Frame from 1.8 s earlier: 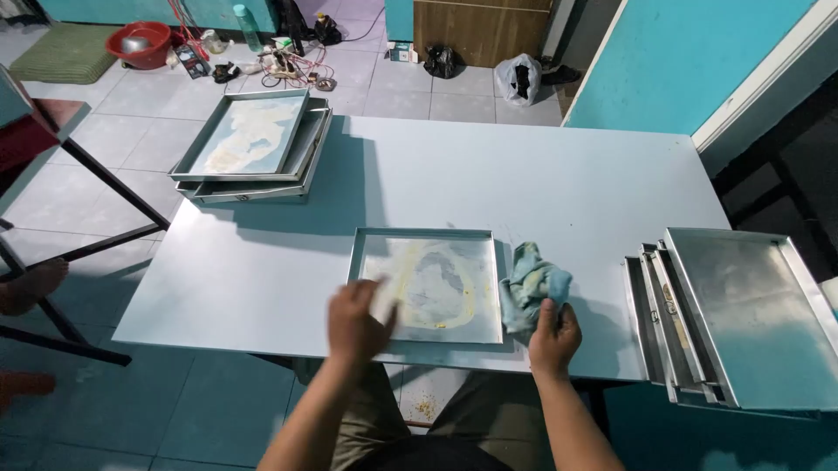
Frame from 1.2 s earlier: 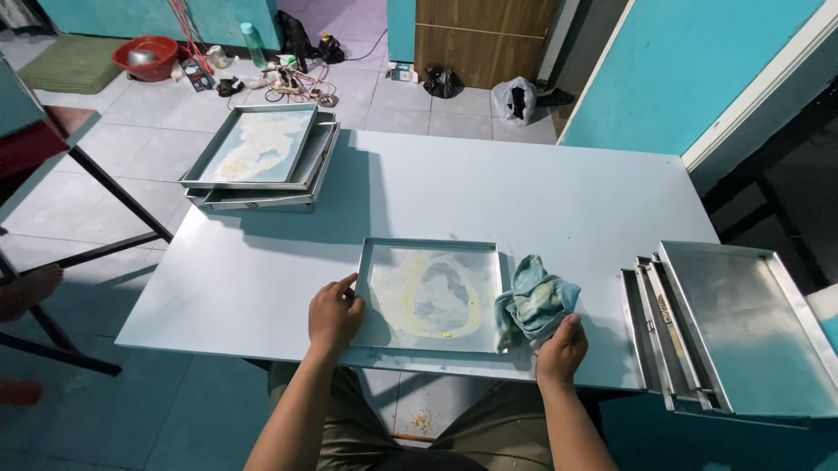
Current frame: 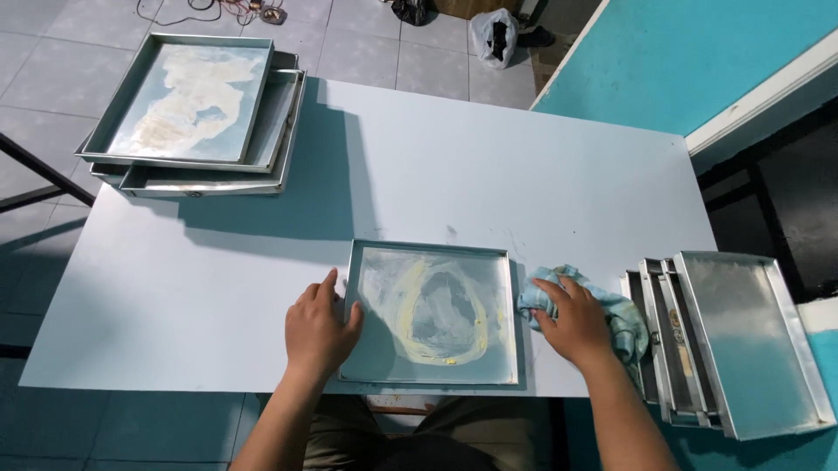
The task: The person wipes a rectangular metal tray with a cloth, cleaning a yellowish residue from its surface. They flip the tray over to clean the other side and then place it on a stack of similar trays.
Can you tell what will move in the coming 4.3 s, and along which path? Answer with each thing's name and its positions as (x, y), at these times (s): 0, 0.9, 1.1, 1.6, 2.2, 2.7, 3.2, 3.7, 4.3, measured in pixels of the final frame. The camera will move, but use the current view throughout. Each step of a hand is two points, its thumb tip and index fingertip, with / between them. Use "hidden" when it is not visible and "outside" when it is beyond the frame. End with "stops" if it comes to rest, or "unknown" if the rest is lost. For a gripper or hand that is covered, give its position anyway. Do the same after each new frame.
blue-green cloth: (587, 311) (561, 294) (547, 285) (554, 274) (511, 274) (535, 266) (488, 264) (499, 269) (470, 259)
left hand: (351, 305)/(335, 276) (347, 297)/(347, 275) (345, 296)/(347, 275) (344, 295)/(347, 272) (346, 299)/(348, 275) (348, 295)/(352, 273) stops
right hand: (539, 313)/(534, 280) (491, 295)/(489, 270) (473, 280)/(467, 264) (493, 281)/(499, 268) (437, 272)/(424, 258) (475, 276)/(466, 259) (413, 276)/(396, 258) (495, 278)/(475, 264) (380, 252)/(378, 259)

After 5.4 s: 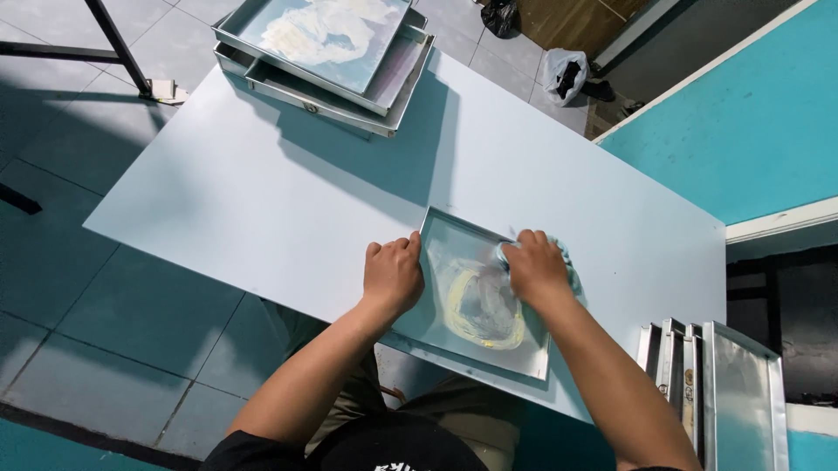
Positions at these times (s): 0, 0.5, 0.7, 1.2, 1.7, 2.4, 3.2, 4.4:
blue-green cloth: (555, 262) (523, 250) (523, 253) (563, 274) (553, 264) (558, 272) (526, 252) (512, 249)
right hand: (520, 260)/(506, 256) (439, 226)/(436, 229) (443, 229)/(439, 236) (538, 278)/(544, 284) (493, 268)/(489, 274) (537, 289)/(540, 296) (477, 260)/(463, 268) (426, 252)/(419, 261)

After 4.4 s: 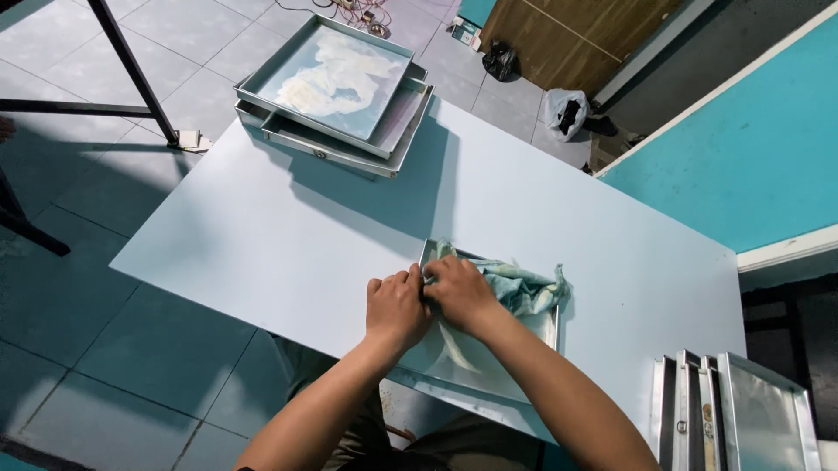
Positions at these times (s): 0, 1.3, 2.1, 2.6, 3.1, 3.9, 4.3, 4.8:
blue-green cloth: (516, 284) (582, 295) (586, 292) (575, 303) (570, 312) (551, 304) (537, 293) (525, 285)
right hand: (432, 288)/(425, 298) (551, 303)/(551, 311) (551, 299)/(557, 307) (537, 318)/(546, 323) (541, 332)/(555, 338) (540, 331)/(533, 331) (462, 292)/(450, 297) (523, 305)/(503, 307)

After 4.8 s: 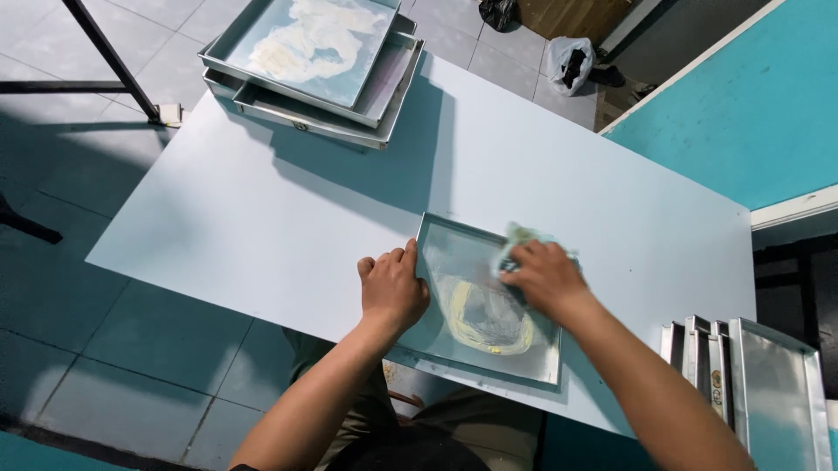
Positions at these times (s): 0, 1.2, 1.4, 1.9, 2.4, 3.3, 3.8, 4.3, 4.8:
blue-green cloth: (530, 256) (591, 285) (593, 286) (590, 286) (596, 292) (590, 305) (573, 290) (570, 300) (565, 280)
right hand: (528, 278)/(508, 280) (568, 277)/(567, 286) (560, 286)/(568, 295) (561, 272)/(566, 283) (564, 287)/(564, 290) (571, 291)/(557, 280) (531, 290)/(531, 296) (559, 296)/(544, 301) (521, 269)/(504, 273)

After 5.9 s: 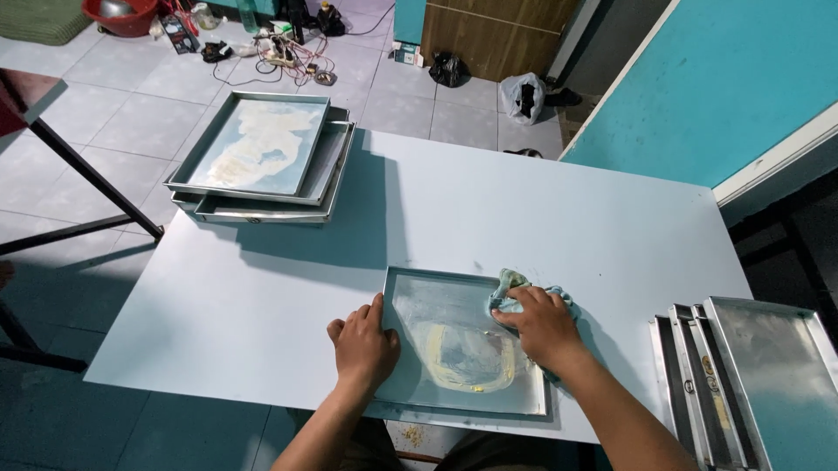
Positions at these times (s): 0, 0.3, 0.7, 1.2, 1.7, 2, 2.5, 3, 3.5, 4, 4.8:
blue-green cloth: (530, 304) (529, 306) (523, 310) (511, 300) (507, 305) (500, 300) (503, 291) (495, 298) (525, 296) (534, 293) (518, 309)
right hand: (533, 325)/(494, 315) (486, 322)/(462, 314) (520, 320)/(493, 324) (461, 313)/(432, 312) (512, 319)/(478, 322) (430, 306)/(400, 307) (499, 310)/(473, 317) (420, 304)/(411, 309) (512, 313)/(506, 318) (504, 302)/(505, 310) (454, 317)/(448, 324)

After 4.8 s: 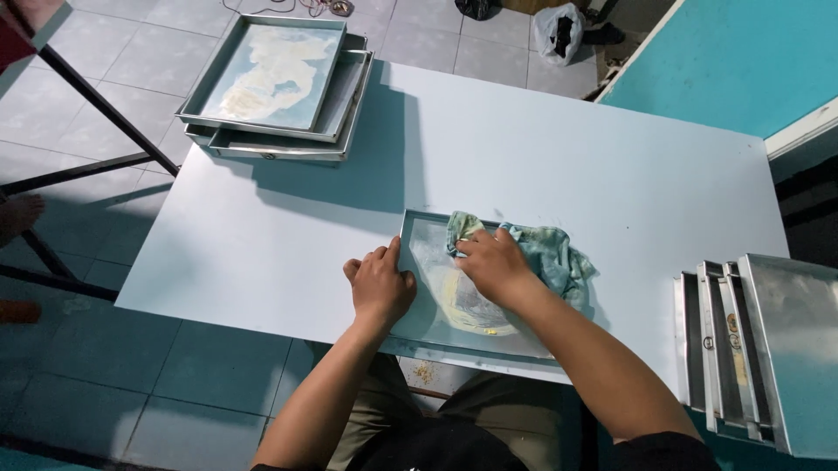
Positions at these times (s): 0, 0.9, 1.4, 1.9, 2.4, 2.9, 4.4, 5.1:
blue-green cloth: (537, 256) (508, 260) (527, 252) (516, 255) (536, 247) (506, 244) (553, 260) (546, 243)
right hand: (470, 262)/(463, 269) (425, 272)/(423, 277) (495, 280)/(488, 288) (445, 263)/(441, 273) (495, 252)/(489, 255) (432, 254)/(411, 253) (545, 270)/(539, 275) (520, 263)/(524, 269)

